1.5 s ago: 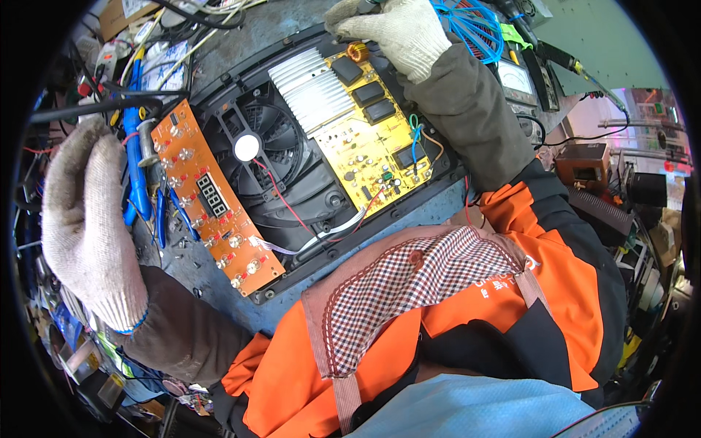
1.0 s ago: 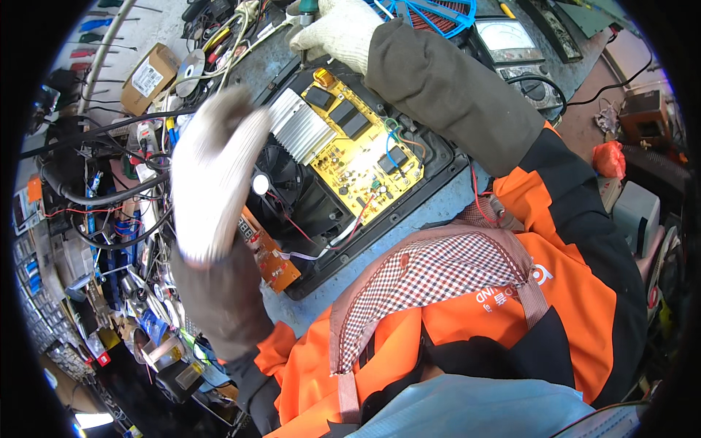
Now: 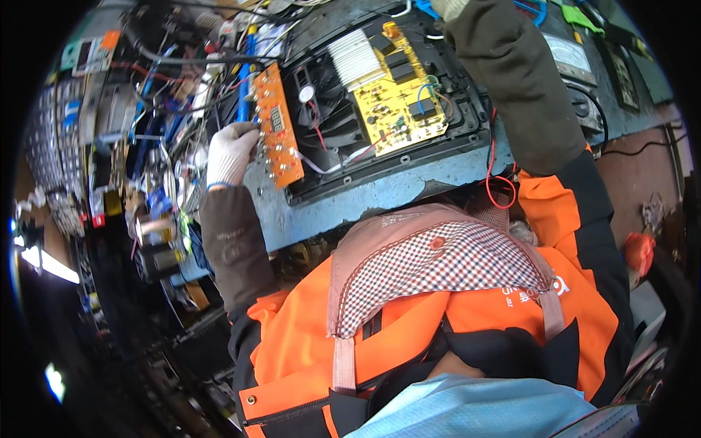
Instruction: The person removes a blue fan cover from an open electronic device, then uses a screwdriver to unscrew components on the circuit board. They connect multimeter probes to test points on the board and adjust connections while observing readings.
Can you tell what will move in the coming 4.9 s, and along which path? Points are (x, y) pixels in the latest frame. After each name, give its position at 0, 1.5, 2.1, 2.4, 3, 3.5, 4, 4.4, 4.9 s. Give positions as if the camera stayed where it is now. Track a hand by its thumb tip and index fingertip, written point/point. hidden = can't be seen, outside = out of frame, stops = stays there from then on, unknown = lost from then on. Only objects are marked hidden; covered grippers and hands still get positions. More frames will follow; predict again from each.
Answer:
round blue coil frame (fan cover): (532, 10) outside outside outside outside stops
green-handled screwdriver: hidden (323, 14) (320, 19) (342, 14) outside hidden hidden hidden (428, 4)
left hand: (255, 131)/(258, 129) outside outside outside outside (215, 181)/(215, 172) (248, 166)/(251, 157) (241, 175)/(244, 165) (273, 214)/(261, 203)
right hand: outside (344, 14)/outside (349, 25)/(350, 11) (368, 23)/(370, 14) (384, 4)/outside outside (450, 4)/outside (501, 57)/(504, 38) (490, 100)/(496, 84)

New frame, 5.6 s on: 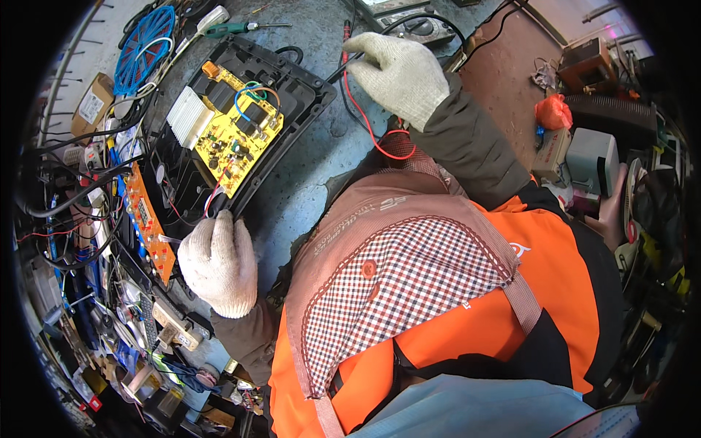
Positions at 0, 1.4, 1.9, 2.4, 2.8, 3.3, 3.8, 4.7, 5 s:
open black cooker base with circuit boards: (217, 148) (232, 152) stops
red multimeter probe: (346, 33) (292, 194) (282, 184) (311, 208) (334, 221) (362, 235) (251, 281) (239, 205) (238, 200)
black multimeter probe: outside outside outside outside (357, 149) (401, 89) (465, 80) (434, 34) (411, 28)
analog multimeter: (407, 16) (407, 16) (407, 16) (407, 16) (407, 16) (407, 16) (407, 16) (396, 27) (386, 26)
left hand: (234, 225)/(226, 214) (328, 172)/(329, 147) (268, 186)/(262, 162) (345, 177)/(341, 145) (380, 223)/(390, 195) (354, 216)/(348, 186) (254, 242)/(211, 208) (227, 209)/(217, 192) (231, 209)/(222, 192)
right hand: (352, 64)/(348, 45) (365, 106)/(344, 98) (366, 113)/(356, 108) (394, 212)/(383, 228) (361, 167)/(338, 144) (389, 92)/(373, 85) (444, 75)/(426, 68) (398, 46)/(414, 4) (372, 38)/outside

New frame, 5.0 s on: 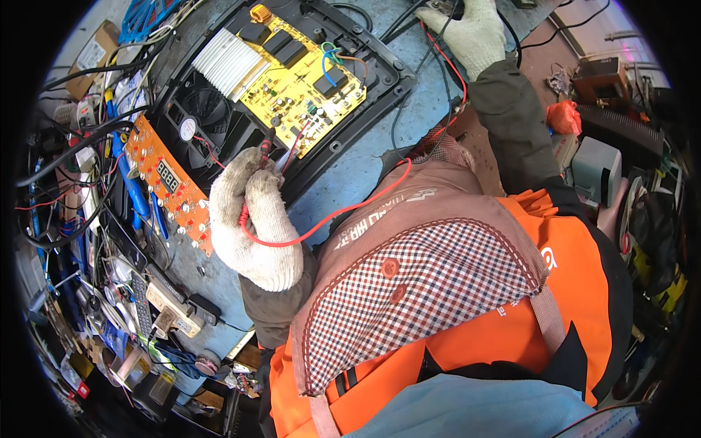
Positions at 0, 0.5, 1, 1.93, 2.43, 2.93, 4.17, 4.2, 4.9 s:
red multimeter probe: (257, 166) (277, 161) (333, 168) (347, 172) (442, 106) (432, 61) (453, 65) (453, 66) (437, 75)
black multimeter probe: (451, 13) (492, 37) (428, 69) (413, 82) hidden hidden (455, 72) stops
analog multimeter: (447, 7) outside stops
left hand: (260, 175)/(248, 154) (276, 175)/(267, 154) (353, 203)/(340, 166) (361, 209)/(349, 177) (337, 215)/(329, 201) (214, 359)/(213, 359) (303, 244)/(294, 245) (304, 242)/(294, 244) (261, 308)/(258, 291)
right hand: (426, 15)/outside (468, 39)/(478, 21) (424, 82)/(411, 50) (429, 95)/(417, 63) (406, 109)/(396, 91) (432, 61)/(427, 40) (434, 72)/(430, 48) (434, 73)/(430, 50) (420, 85)/(413, 58)

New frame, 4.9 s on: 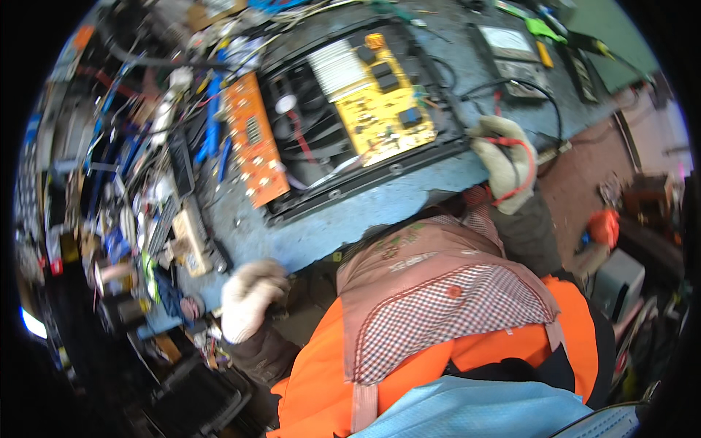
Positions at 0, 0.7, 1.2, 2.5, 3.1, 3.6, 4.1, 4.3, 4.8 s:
red multimeter probe: (495, 140) (506, 139) (425, 263) (458, 252) (472, 260) (472, 246) (470, 256) (468, 257) (450, 261)
black multimeter probe: (510, 145) (506, 147) hidden (467, 246) (474, 256) (475, 239) (476, 250) (473, 251) (455, 255)
black power plug with cord: hidden hidden hidden (500, 222) (479, 226) (470, 210) (533, 223) (513, 252) (569, 205)
left hand: (271, 279)/(275, 264) (253, 219)/(242, 203) (417, 246)/(420, 166) (443, 245)/(458, 222) (457, 265)/(471, 249) (455, 242)/(474, 226) (450, 247)/(474, 228) (453, 246)/(469, 234) (433, 248)/(462, 232)
right hand: (479, 145)/(481, 120) (482, 142)/(478, 122) (421, 263)/(422, 237) (567, 222)/(563, 216) (505, 220)/(498, 184) (466, 245)/(465, 223) (540, 209)/(535, 203) (516, 240)/(516, 240) (556, 203)/(581, 198)

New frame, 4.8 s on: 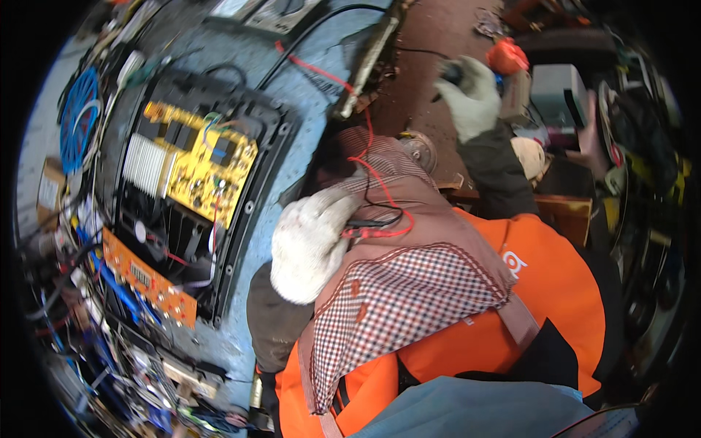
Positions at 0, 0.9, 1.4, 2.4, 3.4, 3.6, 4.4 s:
red multimeter probe: (367, 233) (351, 238) (374, 208) (388, 207) stops
black multimeter probe: (367, 223) (353, 227) (372, 198) (390, 197) stops
black power plug with cord: (450, 74) (387, 74) (373, 76) stops
left hand: (343, 234)/(355, 199) (347, 238)/(346, 204) (360, 221)/(354, 189) (362, 213)/(366, 199) stops
right hand: (437, 83)/(458, 59) (372, 87)/(379, 64) (384, 71)/(386, 57) (334, 92)/(337, 81) stops

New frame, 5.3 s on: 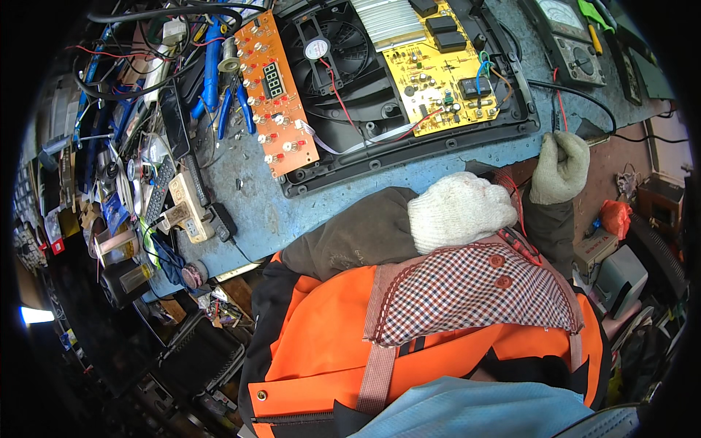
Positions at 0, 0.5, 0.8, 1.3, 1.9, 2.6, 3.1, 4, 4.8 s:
red multimeter probe: (515, 243) (515, 243) (514, 243) (517, 242) (510, 222) (348, 136) (358, 138) (358, 155) (358, 159)
black multimeter probe: (522, 239) (522, 239) (522, 238) (523, 238) (534, 196) (541, 137) (612, 74) (611, 61) (598, 61)
left hand: (495, 231)/(507, 223) (494, 232)/(507, 223) (494, 229)/(507, 222) (495, 231)/(510, 220) (493, 226)/(505, 194) (382, 123)/(366, 101) (368, 140)/(347, 112) (373, 144)/(360, 118) (372, 147)/(365, 125)
right hand: (545, 135)/(557, 133) (546, 135)/(557, 133) (546, 135)/(556, 133) (544, 133)/(556, 129) (500, 233)/(501, 204) (550, 151)/(556, 133) (604, 74)/(610, 68) (605, 60)/(605, 52) (592, 59)/(589, 46)

